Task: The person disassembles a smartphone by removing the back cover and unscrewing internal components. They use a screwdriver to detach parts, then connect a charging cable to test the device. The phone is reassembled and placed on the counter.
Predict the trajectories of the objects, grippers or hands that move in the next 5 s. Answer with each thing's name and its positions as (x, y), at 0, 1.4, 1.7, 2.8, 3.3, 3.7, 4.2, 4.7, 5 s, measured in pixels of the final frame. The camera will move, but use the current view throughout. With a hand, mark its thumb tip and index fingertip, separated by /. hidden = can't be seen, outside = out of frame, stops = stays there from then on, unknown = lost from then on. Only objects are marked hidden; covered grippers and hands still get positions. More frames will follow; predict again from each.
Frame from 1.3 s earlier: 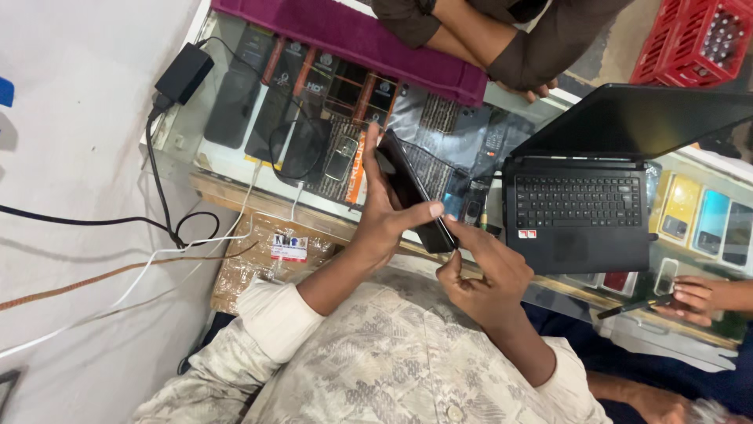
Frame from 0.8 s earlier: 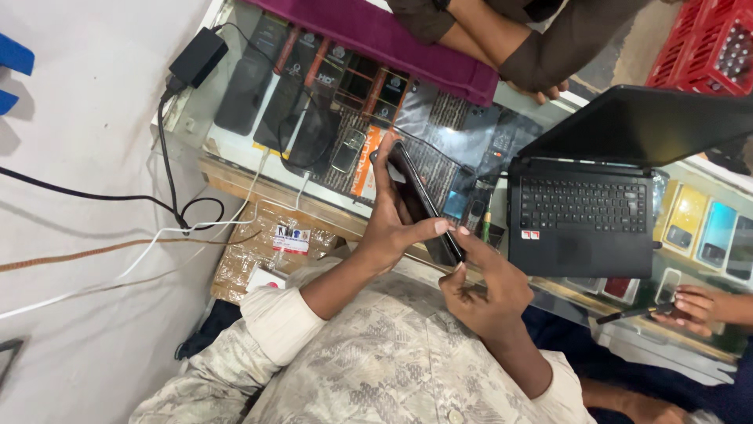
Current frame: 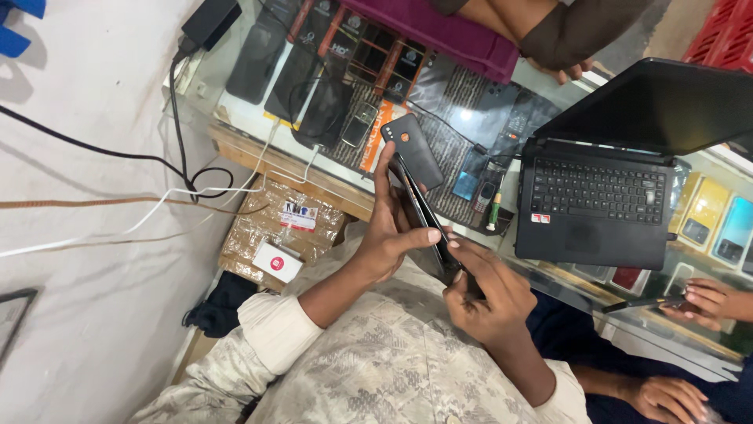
smartphone body with silver battery: (416, 218) (388, 231) (388, 230) (402, 243) (411, 246) (411, 247) (412, 247) (401, 244) (384, 235)
black phone back cover: (426, 213) (424, 218) (428, 213) (446, 244) (452, 249) (454, 244) (453, 244) (445, 232) (433, 215)
left hand: (435, 236)/(386, 147) (394, 247)/(373, 150) (384, 238)/(394, 182) (401, 250)/(411, 168) (413, 257)/(421, 174) (416, 261)/(424, 174) (418, 261)/(422, 176) (398, 252)/(409, 172) (383, 226)/(406, 200)
right hand: (465, 269)/(456, 244) (458, 277)/(450, 250) (447, 269)/(450, 252) (422, 221)/(434, 215) (429, 217)/(442, 209) (430, 220)/(449, 169) (426, 218)/(425, 170) (446, 217)/(450, 170) (448, 245)/(443, 220)

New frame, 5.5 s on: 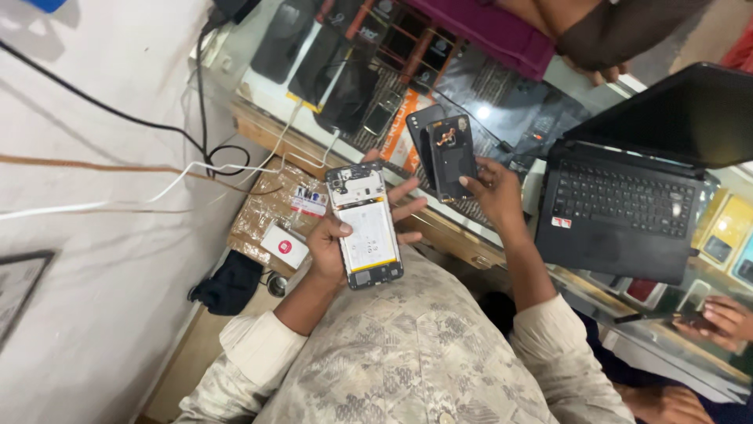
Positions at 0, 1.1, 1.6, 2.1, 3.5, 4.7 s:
smartphone body with silver battery: (365, 226) (439, 228) (419, 248) (408, 253) (411, 239) (418, 235)
black phone back cover: (452, 158) (437, 138) stops
green-handled screwdriver: hidden hidden hidden (516, 214) (505, 263) (498, 246)
left hand: (344, 233)/(375, 147) (400, 168)/(482, 169) (399, 189)/(467, 195) (418, 230)/(436, 222) (368, 181)/(445, 178) (396, 196)/(450, 187)
right hand: (458, 175)/(469, 153) (504, 200)/(531, 180) (524, 190)/(532, 177) (522, 209)/(513, 197) (492, 260)/(503, 246) (488, 250)/(501, 236)

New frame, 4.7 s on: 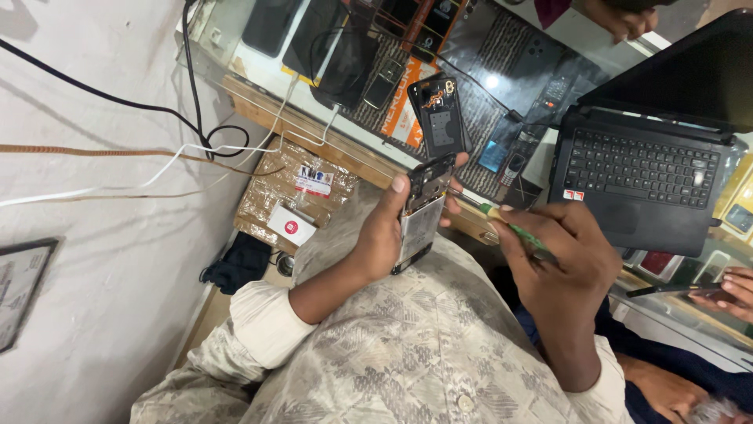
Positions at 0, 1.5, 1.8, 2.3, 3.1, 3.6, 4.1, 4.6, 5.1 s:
smartphone body with silver battery: (422, 213) (416, 178) (418, 169) (418, 158) (414, 145) (420, 157) (421, 167) (422, 170) (419, 175)
green-handled screwdriver: (506, 223) (484, 176) (484, 171) (480, 162) (484, 170) (479, 170) (478, 179) stops
left hand: (398, 173)/(456, 162) (418, 119)/(455, 146) (424, 110)/(455, 137) (426, 103)/(453, 133) (413, 86)/(447, 124) (412, 96)/(460, 132) (414, 108)/(461, 139) (420, 111)/(466, 142) (430, 124)/(455, 144)
right hand: (496, 226)/(509, 212) (479, 181)/(498, 154) (479, 173)/(492, 155) (477, 162)/(475, 162) (476, 166)/(481, 162) (468, 166)/(475, 159) (468, 178)/(474, 168) (473, 178)/(476, 173) (467, 179)/(478, 181)

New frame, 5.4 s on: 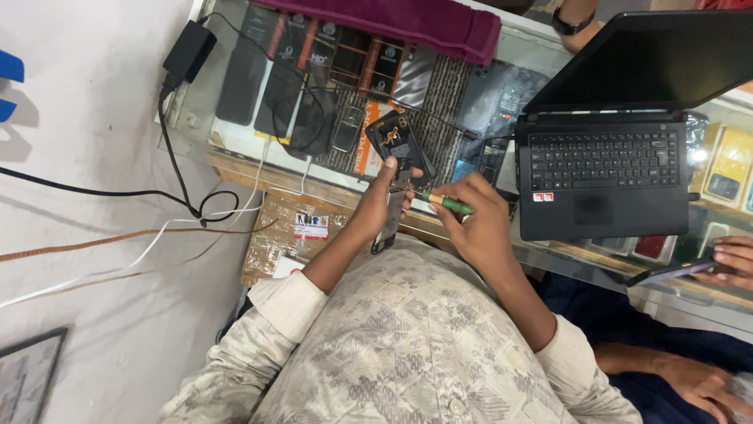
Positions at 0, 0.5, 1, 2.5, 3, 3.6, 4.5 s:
smartphone body with silver battery: (393, 206) (393, 203) (391, 195) (383, 194) (385, 193) (379, 182) (381, 188)
green-handled screwdriver: (442, 201) (443, 192) (439, 186) (428, 185) (434, 183) (439, 191) (471, 186)
left hand: (389, 156)/(421, 173) (390, 151)/(421, 173) (388, 147)/(418, 170) (384, 148)/(410, 170) (384, 146)/(412, 169) (362, 131)/(404, 158) (359, 134)/(411, 155)
right hand: (436, 204)/(439, 191) (433, 196)/(444, 171) (430, 192)/(444, 181) (430, 181)/(426, 178) (431, 185)/(432, 178) (435, 191)/(440, 187) (467, 187)/(471, 179)

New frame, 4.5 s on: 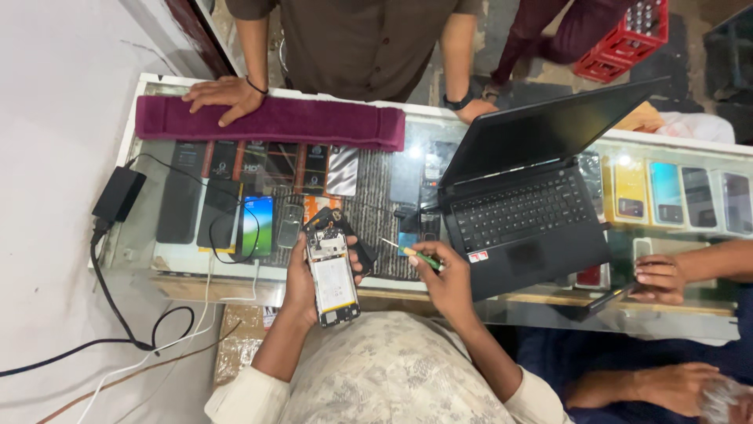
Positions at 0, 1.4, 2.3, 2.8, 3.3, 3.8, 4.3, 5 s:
smartphone body with silver battery: (332, 277) (342, 284) (345, 275) (345, 280) (350, 288) (347, 295) (345, 294) (344, 288)
green-handled screwdriver: (416, 254) (409, 264) (372, 269) (372, 270) (378, 272) (382, 276) (377, 276) (386, 272)
left hand: (300, 231)/(354, 238) (305, 233)/(364, 231) (315, 226)/(366, 225) (330, 231)/(363, 226) (339, 241)/(367, 243) (336, 247)/(365, 251) (333, 246)/(362, 250) (326, 241)/(357, 246)
right hand: (413, 257)/(415, 248) (405, 269)/(409, 256) (366, 273)/(370, 261) (367, 275)/(370, 264) (377, 277)/(379, 267) (379, 281)/(378, 259) (378, 279)/(376, 260) (381, 280)/(383, 267)

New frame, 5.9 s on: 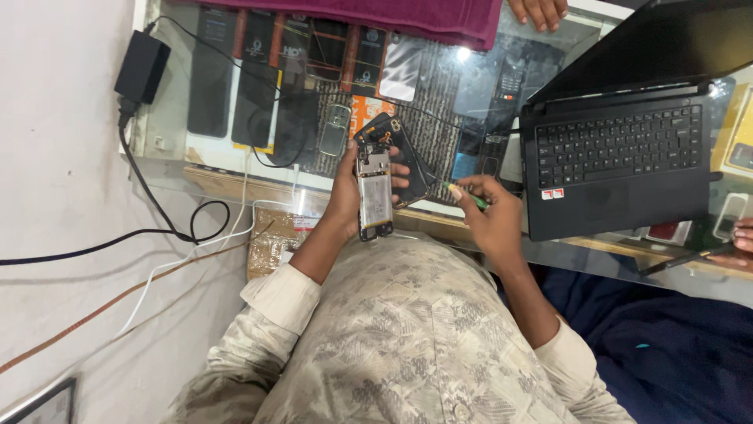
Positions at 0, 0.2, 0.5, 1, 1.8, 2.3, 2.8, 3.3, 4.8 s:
smartphone body with silver battery: (375, 191) (379, 197) (382, 202) (383, 209) (372, 218) (376, 212) (382, 204) (382, 207) (373, 200)
green-handled screwdriver: (462, 193) (457, 189) (450, 184) (448, 191) (433, 190) (440, 186) (446, 182) (444, 184) (435, 178)
left hand: (350, 139)/(400, 150) (350, 143)/(407, 158) (351, 150)/(410, 158) (381, 173)/(411, 168) (372, 167)/(402, 175) (377, 157)/(408, 169) (382, 151)/(413, 165) (379, 154)/(411, 172) (351, 146)/(403, 154)
right hand: (455, 192)/(460, 184) (452, 188)/(457, 180) (444, 184)/(448, 176) (442, 190)/(449, 184) (429, 194)/(437, 182) (434, 187)/(442, 167) (442, 184)/(447, 163) (437, 189)/(446, 170) (431, 175)/(435, 169)

